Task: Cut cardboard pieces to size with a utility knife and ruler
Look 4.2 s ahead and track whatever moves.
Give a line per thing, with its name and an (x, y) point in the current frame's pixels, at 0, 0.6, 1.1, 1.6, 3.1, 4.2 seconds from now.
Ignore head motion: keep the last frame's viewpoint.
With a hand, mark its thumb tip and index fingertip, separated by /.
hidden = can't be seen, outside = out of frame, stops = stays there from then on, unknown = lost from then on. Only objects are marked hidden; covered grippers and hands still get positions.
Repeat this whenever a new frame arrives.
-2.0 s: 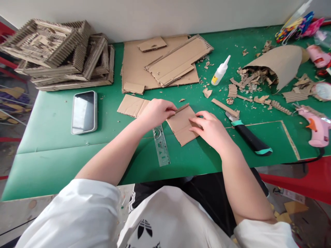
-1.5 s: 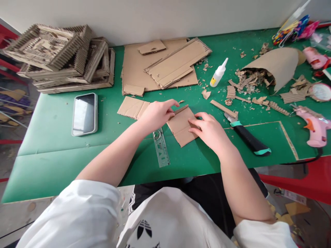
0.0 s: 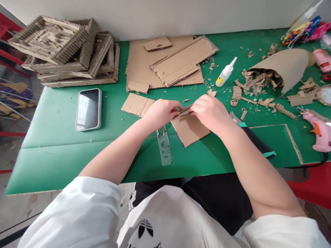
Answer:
clear plastic ruler: (164, 143) (164, 143) (164, 143) (164, 143) (162, 140) (223, 120)
white glue bottle with yellow label: (226, 74) (226, 74) (226, 74) (226, 74) (229, 75) (234, 74)
narrow cardboard strip: (182, 112) (183, 111) (183, 110) (181, 104) hidden hidden
narrow cardboard strip: (188, 114) (191, 108) (194, 104) (207, 104) hidden hidden
left hand: (177, 112)/(182, 112) (174, 111)/(182, 110) (177, 115)/(183, 112) (175, 108)/(182, 105) (168, 178)/(169, 165) (224, 149)/(227, 139)
right hand: (194, 110)/(192, 114) (182, 110)/(181, 114) (198, 105)/(196, 105) (208, 105)/(203, 96) (236, 78)/(225, 97) outside

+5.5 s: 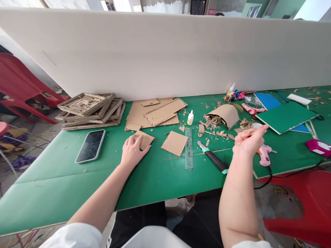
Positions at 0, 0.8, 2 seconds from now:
small creased cardboard rectangle: (143, 140) (137, 143) (137, 143)
long notched cardboard sheet: (165, 112) (165, 112) (157, 123)
left hand: (148, 145)/(143, 135) (160, 133)/(155, 121) (141, 150)/(142, 145)
right hand: (271, 123)/(248, 136) (242, 121)/(235, 121) (222, 131)/(222, 124)

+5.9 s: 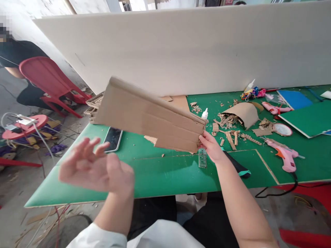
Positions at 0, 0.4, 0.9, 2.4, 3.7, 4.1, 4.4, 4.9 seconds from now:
square cardboard piece: (189, 142) (189, 142) (189, 142) (189, 142) (177, 141) (159, 141) (157, 136) (157, 136)
small creased cardboard rectangle: (152, 139) (152, 139) (152, 139) (158, 122) (175, 107) (177, 136) (177, 141) (178, 140)
long notched cardboard sheet: (153, 117) (164, 147) (120, 136) (134, 134) (150, 121) stops
left hand: (104, 152)/(63, 147) (138, 156)/(133, 146) (113, 153)/(111, 154) (122, 150)/(122, 147) (178, 174)/(181, 153) (170, 170)/(171, 156) (169, 166)/(171, 156) (165, 161)/(171, 156)
right hand: (198, 136)/(195, 132) (199, 137)/(198, 140) (167, 159)/(163, 154) (175, 123)/(176, 124) (186, 116)/(188, 118) (190, 144)/(194, 141) (191, 150)/(193, 145) (191, 151)/(192, 145)

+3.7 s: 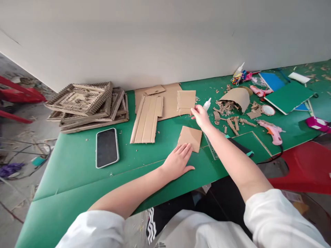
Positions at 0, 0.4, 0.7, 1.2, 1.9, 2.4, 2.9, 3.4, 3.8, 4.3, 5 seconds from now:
square cardboard piece: (190, 138) (175, 143) (176, 139) stops
small creased cardboard rectangle: (186, 102) (195, 135) (193, 139) (194, 138) (189, 133) (175, 140) (175, 139) (176, 133) (175, 131) (173, 133) (176, 137)
left hand: (195, 169)/(192, 148) (187, 167)/(183, 153) (184, 163)/(183, 153) (178, 159)/(183, 153) (178, 157)/(183, 154) (182, 161)/(182, 155) (178, 156)/(181, 151) (172, 148)/(173, 140) (166, 140)/(165, 129) (166, 140)/(164, 129) (169, 138)/(164, 129)
right hand: (191, 109)/(193, 111) (201, 138)/(202, 134) (201, 143)/(200, 137) (201, 144)/(200, 137) (193, 124)/(191, 119) (181, 134)/(181, 133) (184, 135)/(182, 132) (185, 134)/(187, 121) (186, 136)/(184, 127) stops

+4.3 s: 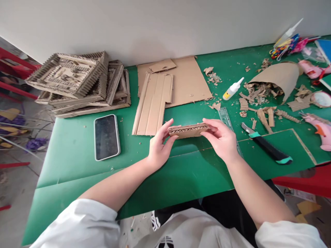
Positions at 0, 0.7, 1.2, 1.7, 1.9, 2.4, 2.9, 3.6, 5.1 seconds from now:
small creased cardboard rectangle: (188, 130) (189, 133) (197, 130) (215, 161) (219, 161) (216, 139) (220, 141) (223, 139) (223, 139)
clear plastic ruler: (229, 127) (229, 127) (229, 127) (233, 134) (231, 132) (240, 127) (220, 142) (222, 135) (221, 142)
black and teal utility knife: (266, 145) (266, 145) (266, 145) (266, 145) (266, 145) (266, 145) (266, 145) (266, 145) (241, 139)
left hand: (176, 136)/(174, 121) (179, 133)/(173, 120) (188, 137)/(182, 118) (210, 168)/(219, 161) (214, 169)/(221, 159) (224, 157)/(220, 136) (219, 152)/(215, 141) (218, 148)/(220, 140) (223, 157)/(219, 137)
right hand: (202, 132)/(203, 120) (202, 129)/(203, 120) (217, 128)/(215, 124) (236, 143)/(235, 136) (235, 147)/(233, 136) (251, 150)/(246, 143) (227, 157)/(224, 146) (234, 154)/(225, 153) (244, 140)/(237, 129)

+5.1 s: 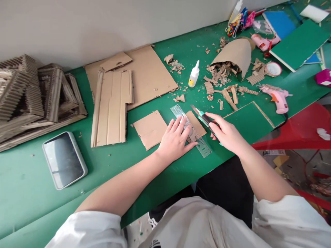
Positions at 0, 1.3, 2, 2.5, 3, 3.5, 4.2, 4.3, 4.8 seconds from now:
small creased cardboard rectangle: (192, 127) (192, 127) (192, 127) (192, 127) (192, 127) (192, 127) (192, 127) (192, 127) (190, 136)
clear plastic ruler: (191, 131) (191, 131) (190, 132) (190, 132) (190, 132) (190, 132) (191, 132) (190, 131) (189, 139)
black and teal utility knife: (209, 123) (207, 123) (211, 121) (205, 125) (203, 131) (202, 133) (213, 145) (218, 151) (223, 118)
left hand: (197, 144)/(191, 126) (196, 143)/(191, 124) (196, 144)/(189, 125) (196, 144)/(189, 126) (197, 145)/(189, 123) (196, 145)/(189, 123) (197, 145)/(189, 123) (197, 145)/(189, 123) (195, 152)/(188, 131)
right hand: (211, 123)/(205, 114) (205, 130)/(203, 115) (209, 126)/(208, 113) (207, 126)/(201, 111) (203, 129)/(195, 118) (203, 131)/(195, 117) (215, 149)/(205, 132) (219, 154)/(209, 137) (222, 127)/(218, 113)

